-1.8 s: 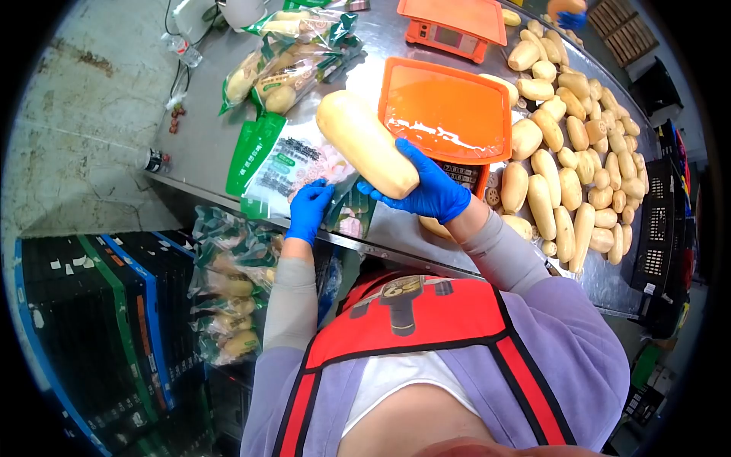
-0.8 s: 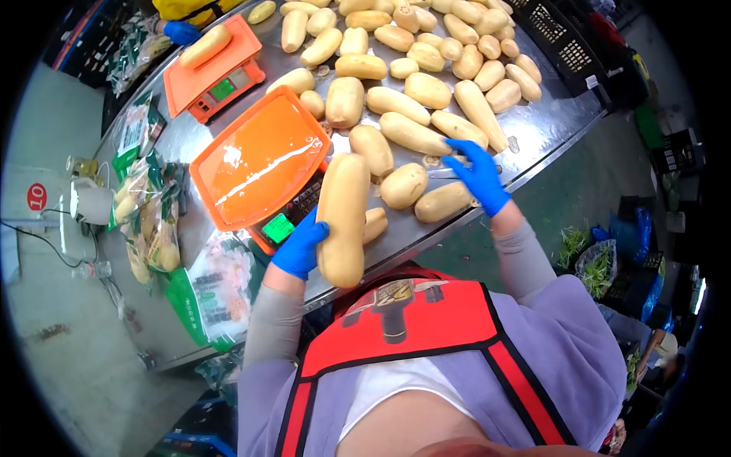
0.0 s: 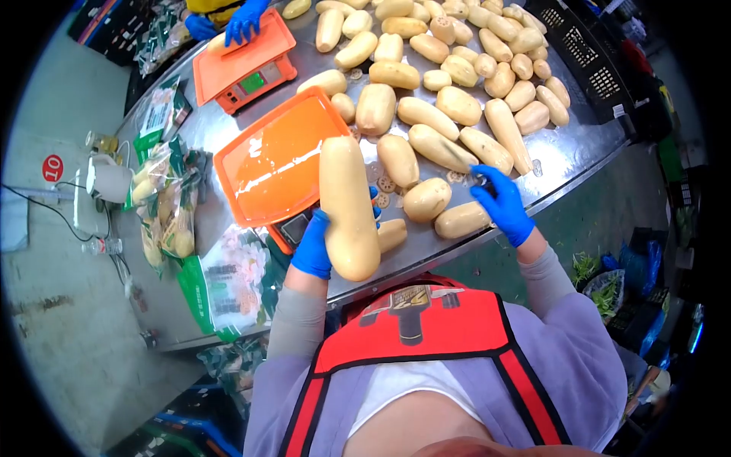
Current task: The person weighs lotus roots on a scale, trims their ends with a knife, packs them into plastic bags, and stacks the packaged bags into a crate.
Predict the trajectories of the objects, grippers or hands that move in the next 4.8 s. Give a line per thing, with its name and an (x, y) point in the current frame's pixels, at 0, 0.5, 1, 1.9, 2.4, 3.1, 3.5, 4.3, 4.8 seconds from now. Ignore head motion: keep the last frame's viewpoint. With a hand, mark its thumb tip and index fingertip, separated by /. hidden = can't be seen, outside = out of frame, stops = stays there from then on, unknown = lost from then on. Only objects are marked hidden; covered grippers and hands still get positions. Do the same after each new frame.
long large lotus root: (348, 209) (369, 214) (373, 222) (382, 207) (352, 171) (342, 188) (353, 204) (308, 186) (400, 159)
knife with dark handle: (475, 179) (393, 207) (500, 140) (415, 152) (434, 158) (362, 202) (425, 144) (482, 215) (482, 215)
left hand: (322, 210)/(357, 183) (381, 247)/(359, 186) (385, 267)/(356, 191) (376, 240)/(360, 174) (354, 216)/(308, 161) (376, 213)/(316, 158) (384, 225)/(324, 166) (286, 183)/(295, 152) (252, 230)/(258, 177)
right hand: (475, 191)/(476, 173) (427, 214)/(429, 196) (487, 143)/(495, 146) (408, 213)/(395, 183) (432, 172)/(402, 182) (407, 195)/(393, 177) (437, 156)/(428, 142) (484, 197)/(484, 175) (349, 222)/(341, 161)

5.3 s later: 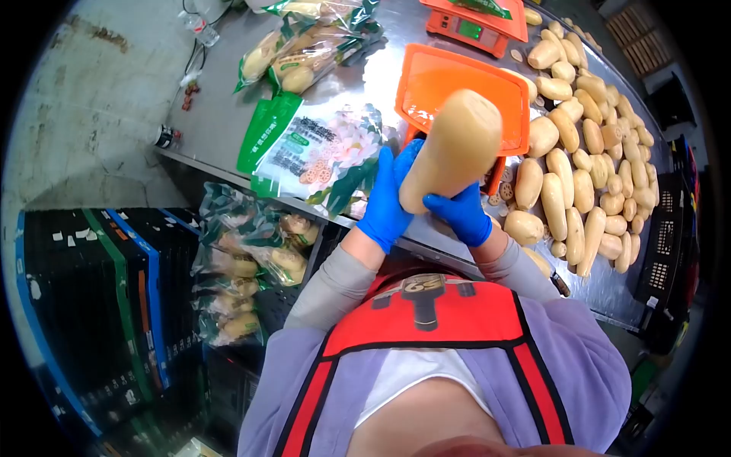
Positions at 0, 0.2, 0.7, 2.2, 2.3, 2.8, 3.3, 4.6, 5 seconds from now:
long large lotus root: (452, 149) (420, 164) (380, 190) (347, 166) (340, 165) (326, 139) (324, 139) (313, 138) (287, 139)
green and clear printed plastic bag: (314, 151) (314, 151) (309, 148) (325, 147) (325, 148) (328, 141) (324, 142) (320, 143) (300, 143)
left hand: (383, 151)/(418, 144) (362, 180)/(345, 163) (329, 181)/(330, 185) (291, 162)/(292, 157) (309, 161)/(321, 154) (332, 166)/(333, 153) (313, 155)/(324, 149) (323, 160)/(332, 154) (284, 171)/(301, 158)
right hand: (426, 202)/(434, 144) (426, 191)/(423, 143) (396, 198)/(377, 188) (375, 173)/(357, 176) (370, 174)/(350, 174) (356, 189)/(358, 178) (353, 178)/(353, 171) (357, 180)/(352, 172) (367, 167)/(378, 118)

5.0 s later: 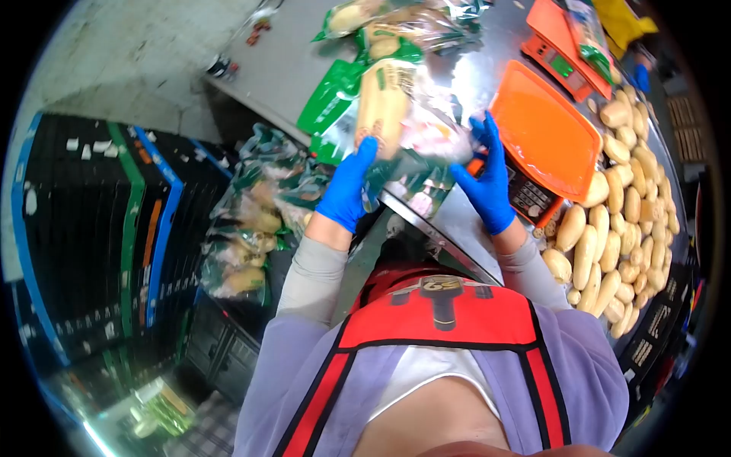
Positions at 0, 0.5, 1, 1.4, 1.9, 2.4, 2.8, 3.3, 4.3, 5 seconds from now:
long large lotus root: (384, 109) (294, 201) (286, 247) (267, 245) hidden hidden hidden hidden hidden hidden
green and clear printed plastic bag: (388, 117) (280, 184) (277, 240) (262, 243) hidden hidden hidden hidden hidden hidden
thick barrel-shaped lotus root: hidden hidden hidden hidden hidden (655, 167) (655, 167) (633, 155) (555, 125) (552, 132)
left hand: (374, 140)/(388, 132) (279, 237)/(256, 207) (244, 248)/(243, 237) (237, 249)/(237, 248) (261, 205)/(255, 208) (328, 118)/(314, 107) (429, 147)/(424, 131) (430, 146)/(422, 130) (436, 146)/(428, 129) (436, 146)/(429, 130)
right hand: (455, 166)/(481, 123) (312, 167)/(308, 164) (292, 233)/(293, 236) (287, 266)/(279, 237) (361, 216)/(351, 199) (606, 223)/(609, 209) (649, 176)/(650, 184) (643, 151)/(656, 164) (559, 147)/(551, 111) unknown

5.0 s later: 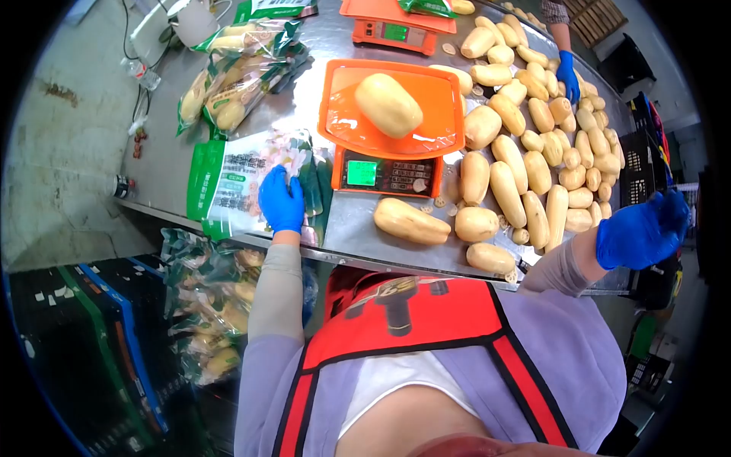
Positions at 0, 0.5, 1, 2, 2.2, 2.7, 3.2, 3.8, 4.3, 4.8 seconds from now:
orange digital scale: (391, 126) (391, 126) (391, 126) (391, 126) (391, 126) (404, 104) (503, 171) (365, 102) (383, 114) (390, 111)
thick barrel-shaped lotus root: (388, 105) (388, 105) (388, 105) (520, 156) (522, 159) (530, 166) stops
left hand: (295, 179)/(282, 169) (294, 190)/(287, 172) (305, 202)/(292, 184) (332, 155)/(321, 141) (331, 128)/(333, 125) (374, 121)/(360, 99) (499, 246)/(532, 230) (317, 133)/(304, 116) (337, 117)/(333, 111) (342, 119)/(341, 115)
right hand: (672, 234)/(679, 203) (652, 200)/(650, 167) (531, 121)/(528, 99) (509, 167)/(535, 145) (507, 164)/(531, 143) (489, 142)/(467, 131) (489, 147)/(469, 129) (452, 134)/(452, 119) (502, 147)/(488, 129) (563, 194)/(582, 183)

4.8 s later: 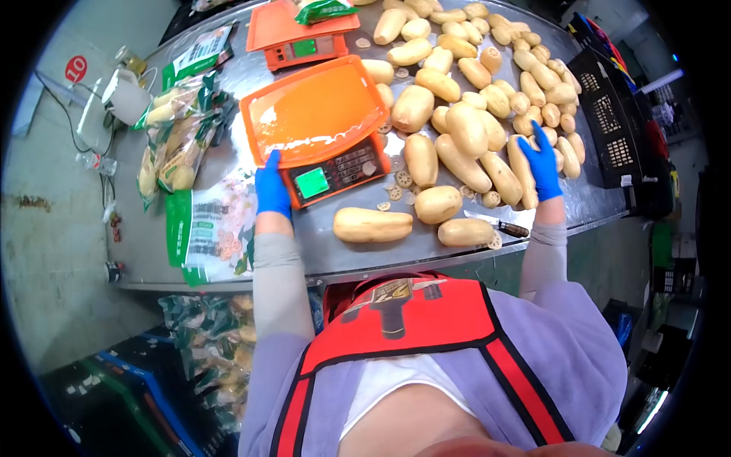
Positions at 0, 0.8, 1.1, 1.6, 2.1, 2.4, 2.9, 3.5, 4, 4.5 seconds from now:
thick barrel-shaped lotus root: (466, 129) (401, 91) (308, 101) (311, 110) stops
small short lotus root: hidden hidden hidden hidden (533, 121) (533, 121) (533, 121) (533, 121) (506, 95) (463, 107)
left hand: (274, 152)/(274, 147) (250, 231)/(226, 223) (254, 232)/(229, 224) stops
right hand: (517, 143)/(534, 124) (400, 114)/(415, 71) (313, 125)/(311, 75) (489, 125)/(494, 115) (499, 173)/(504, 164) (492, 179)/(501, 166) (494, 177)/(502, 165) (511, 113)/(519, 89) (519, 101)/(506, 96) (472, 116)/(476, 95)

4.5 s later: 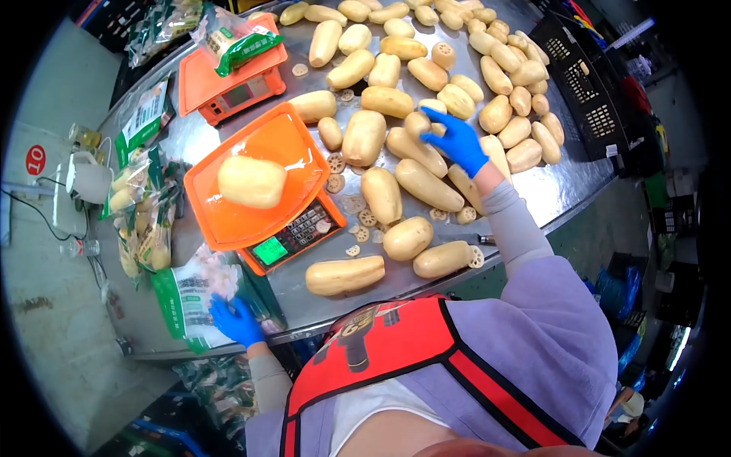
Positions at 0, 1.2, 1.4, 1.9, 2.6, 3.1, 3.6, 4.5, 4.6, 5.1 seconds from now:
oval lotus root: (495, 114) (491, 72) (502, 91) (428, 137) (334, 243) (346, 271) (332, 257) (260, 144) (261, 149) (257, 162)
left hand: (234, 301)/(215, 296) (234, 301)/(215, 295) (235, 301)/(215, 296) (234, 300)/(212, 295) (364, 280)/(307, 233) (327, 262)/(334, 215) (310, 249)/(300, 217) (263, 314)/(247, 301) (255, 322)/(243, 312) (254, 319)/(234, 308)
right hand: (429, 134)/(430, 108) (498, 84)/(490, 70) (503, 101)/(485, 74) (404, 165)/(396, 119) (357, 261)/(334, 208) (369, 266)/(335, 259) (348, 253)/(323, 238) (264, 153)/(275, 114) (264, 152)/(274, 116) (265, 145)/(270, 116)

